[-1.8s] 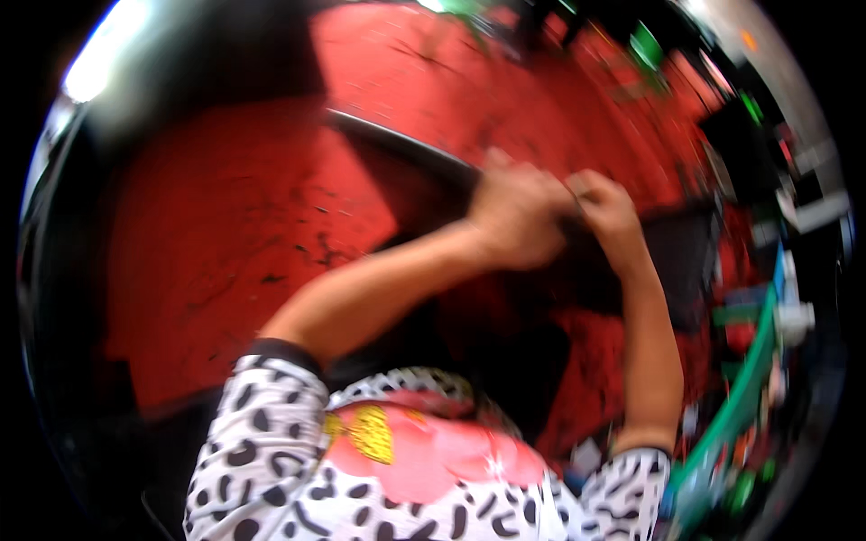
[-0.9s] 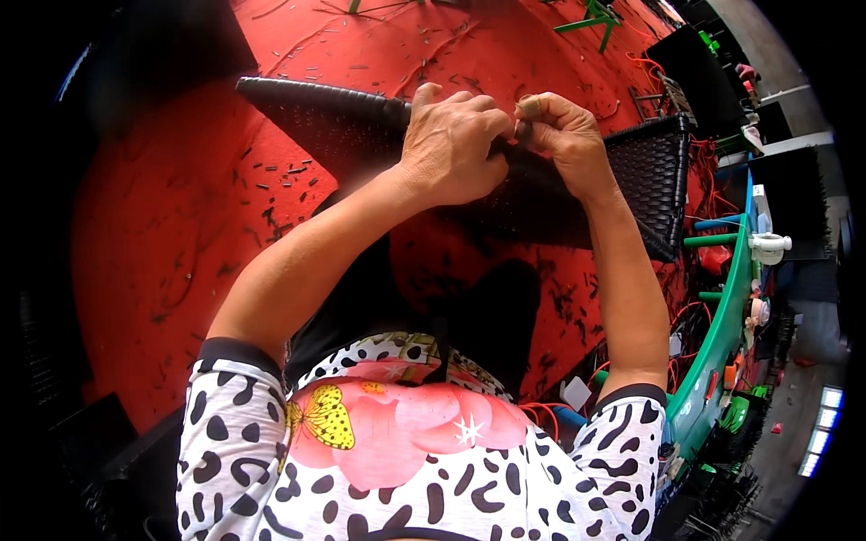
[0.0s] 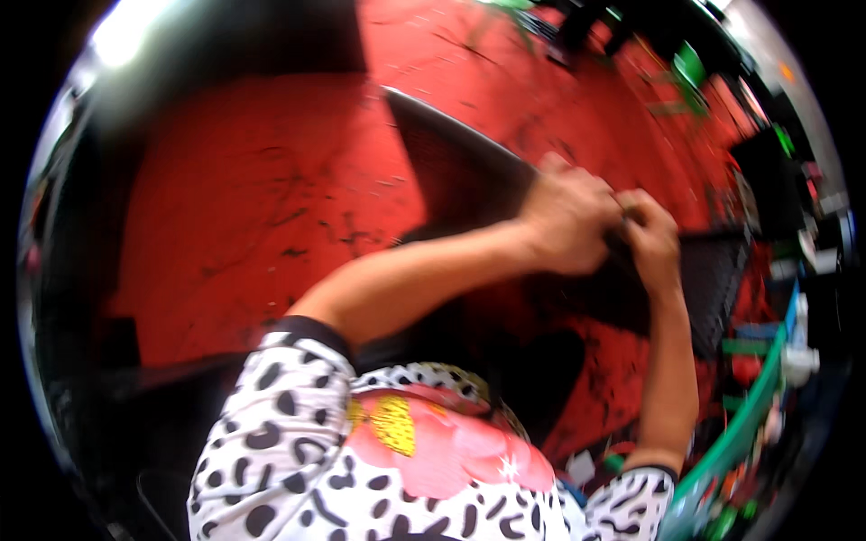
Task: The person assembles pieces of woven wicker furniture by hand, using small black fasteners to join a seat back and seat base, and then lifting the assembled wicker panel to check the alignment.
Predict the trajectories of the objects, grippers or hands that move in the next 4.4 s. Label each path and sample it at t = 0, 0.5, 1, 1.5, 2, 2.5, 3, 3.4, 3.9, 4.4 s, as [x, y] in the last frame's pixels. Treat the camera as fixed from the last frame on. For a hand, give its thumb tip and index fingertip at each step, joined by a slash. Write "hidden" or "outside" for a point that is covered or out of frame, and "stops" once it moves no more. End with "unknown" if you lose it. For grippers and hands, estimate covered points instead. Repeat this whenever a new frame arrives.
black woven wicker panel: [548, 243] [552, 240] [560, 255] [560, 249] [560, 247] [561, 246] [566, 254] [568, 255] [574, 257] [560, 250]
left hand: [594, 233]/[606, 218] [603, 233]/[612, 227] [587, 232]/[601, 213] [586, 227]/[599, 210] [586, 221]/[597, 205] [581, 214]/[597, 199] [584, 224]/[590, 199] [590, 224]/[615, 190] [588, 210]/[600, 191] [599, 216]/[606, 201]
right hand: [626, 218]/[616, 205] [632, 214]/[627, 211] [619, 214]/[620, 200] [611, 215]/[609, 203] [610, 219]/[606, 209] [607, 213]/[604, 205] [605, 205]/[600, 206] [599, 205]/[593, 201] [606, 230]/[616, 219] [607, 228]/[613, 232]

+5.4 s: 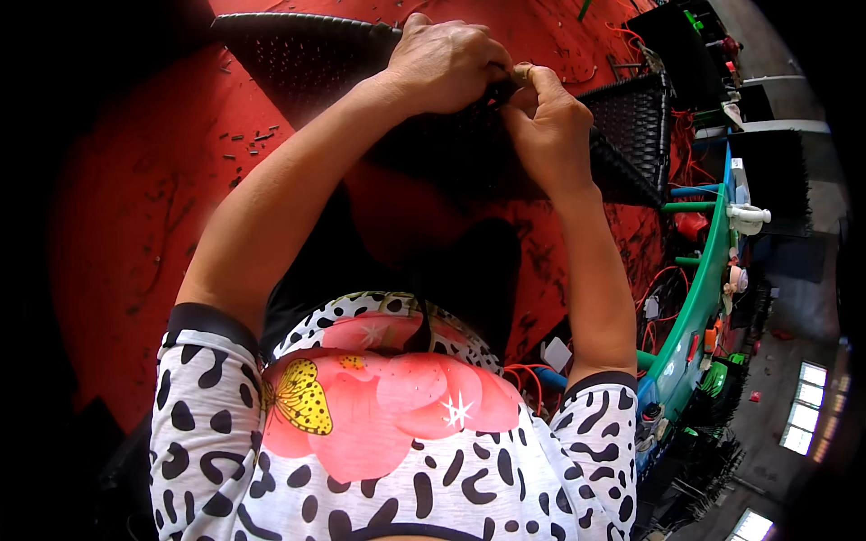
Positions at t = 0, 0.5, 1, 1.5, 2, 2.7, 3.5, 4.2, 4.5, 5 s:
left hand: [498, 71]/[499, 66] [498, 80]/[498, 72] [500, 75]/[504, 64] [500, 71]/[506, 61] [487, 86]/[506, 58] [479, 83]/[506, 67] [482, 82]/[499, 73] [484, 77]/[499, 67] [485, 77]/[500, 66] [482, 89]/[497, 75]
right hand: [506, 96]/[513, 65] [509, 94]/[512, 72] [520, 89]/[525, 55] [508, 89]/[518, 61] [519, 87]/[520, 66] [513, 91]/[523, 60] [500, 80]/[513, 52] [509, 78]/[512, 45] [502, 76]/[508, 47] [503, 85]/[516, 91]

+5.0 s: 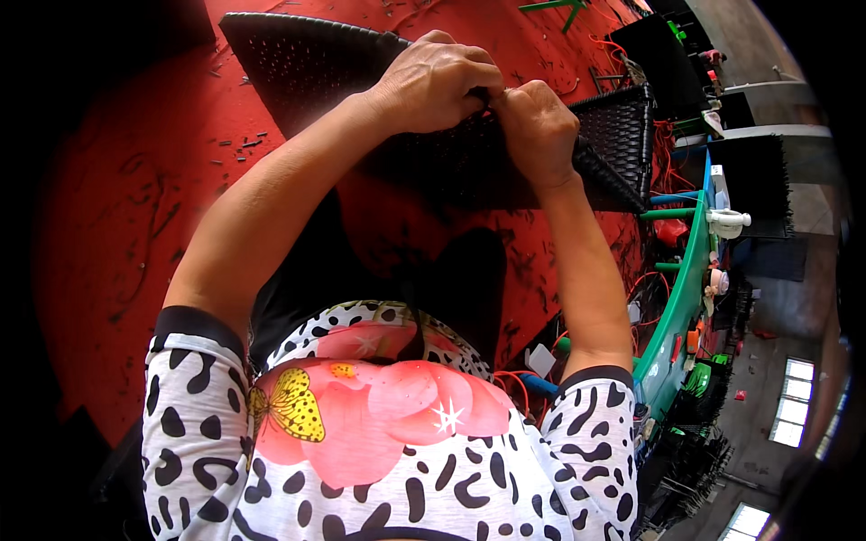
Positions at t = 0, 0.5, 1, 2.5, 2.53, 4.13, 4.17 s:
black woven wicker panel: [433, 139] [443, 144] [441, 154] [436, 202] [435, 203] [368, 246] [369, 244]
left hand: [475, 98]/[491, 85] [473, 103]/[489, 87] [462, 140]/[495, 92] [439, 216]/[457, 201] [439, 220]/[457, 205] [372, 317]/[375, 303] [372, 316]/[376, 302]
right hand: [497, 94]/[509, 101] [493, 98]/[505, 83] [471, 138]/[474, 104] [449, 205]/[433, 206] [451, 209]/[435, 210] [386, 296]/[381, 301] [386, 293]/[378, 298]

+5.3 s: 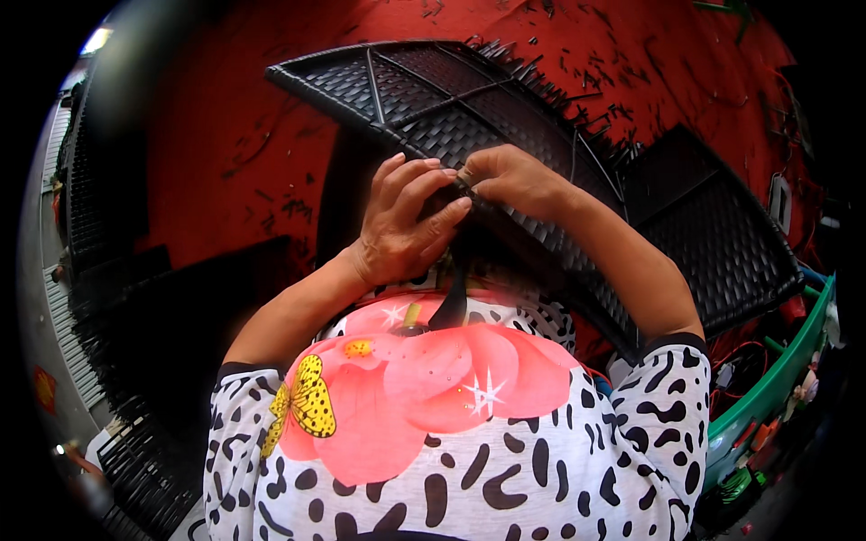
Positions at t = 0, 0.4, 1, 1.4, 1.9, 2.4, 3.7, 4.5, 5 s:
black woven wicker panel: [487, 146] [478, 144] [505, 126] [526, 134] [518, 136] [524, 140] [528, 122] [575, 57] [572, 50]
left hand: [445, 223]/[466, 199] [457, 229]/[477, 203] [483, 185]/[502, 163] [483, 168]/[494, 155] [473, 168]/[487, 158] [472, 156]/[468, 155] [537, 134]/[523, 129] [562, 60]/[564, 32] [570, 32]/[569, 1]
right hand: [476, 193]/[462, 192] [473, 184]/[453, 160] [499, 150]/[500, 126] [499, 145]/[500, 124] [483, 140]/[483, 128] [486, 138]/[494, 122] [504, 109]/[534, 95] [582, 27]/[598, 13] [593, 24]/[607, 18]

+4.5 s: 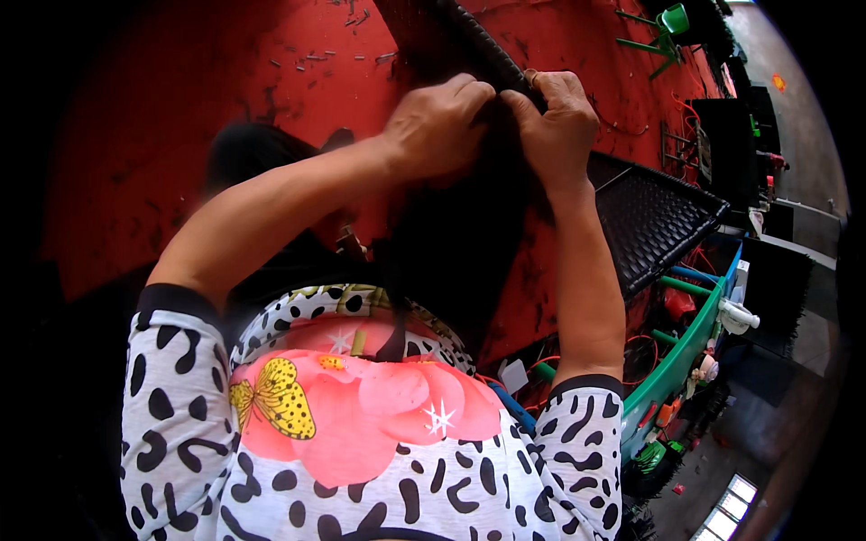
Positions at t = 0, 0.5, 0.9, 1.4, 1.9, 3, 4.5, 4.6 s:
black woven wicker panel: [494, 115] [491, 106] [502, 160] [503, 151] [517, 154] [524, 151] [514, 127] [519, 131]
left hand: [480, 117]/[488, 89] [493, 86]/[500, 54] [528, 134]/[521, 115] [524, 127]/[512, 94] [546, 118]/[539, 87] [559, 113]/[548, 83] [550, 114]/[570, 89] [558, 116]/[571, 91]
right hand: [508, 86]/[528, 73] [520, 83]/[534, 77] [558, 157]/[567, 151] [571, 125]/[578, 124] [592, 106]/[593, 92] [610, 110]/[622, 93] [583, 152]/[612, 122] [585, 158]/[605, 125]

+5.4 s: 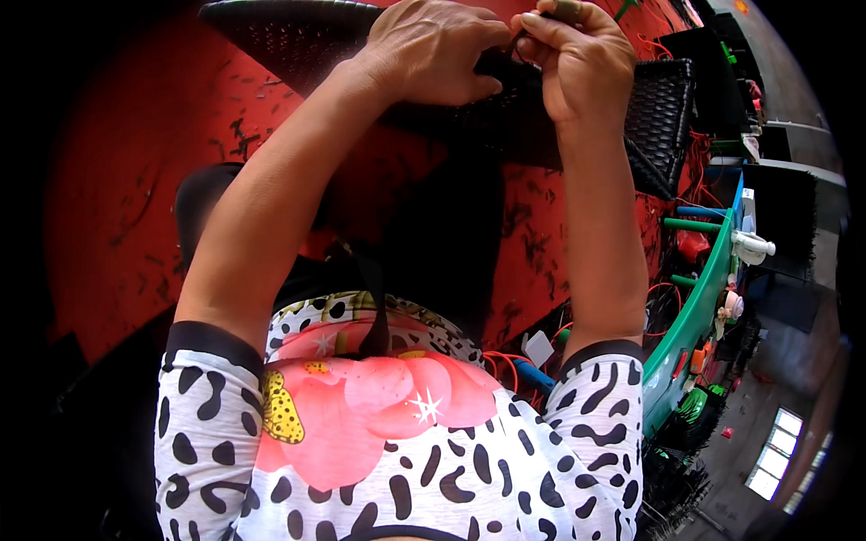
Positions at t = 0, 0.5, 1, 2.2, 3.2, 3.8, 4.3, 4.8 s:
black woven wicker panel: [460, 97] [465, 103] [480, 98] [450, 95] [447, 98] [497, 128] [483, 97] [496, 91]
left hand: [497, 80]/[498, 45] [508, 72]/[500, 42] [494, 81]/[485, 53] [517, 100]/[504, 64] [536, 101]/[523, 74] [533, 105]/[534, 64] [517, 64]/[510, 26] [531, 57]/[523, 20]
right hand: [533, 15]/[546, 9] [543, 19]/[529, 3] [518, 67]/[533, 68] [526, 87]/[536, 86] [551, 73]/[571, 91] [580, 81]/[587, 75] [546, 21]/[525, 6] [560, 9]/outside

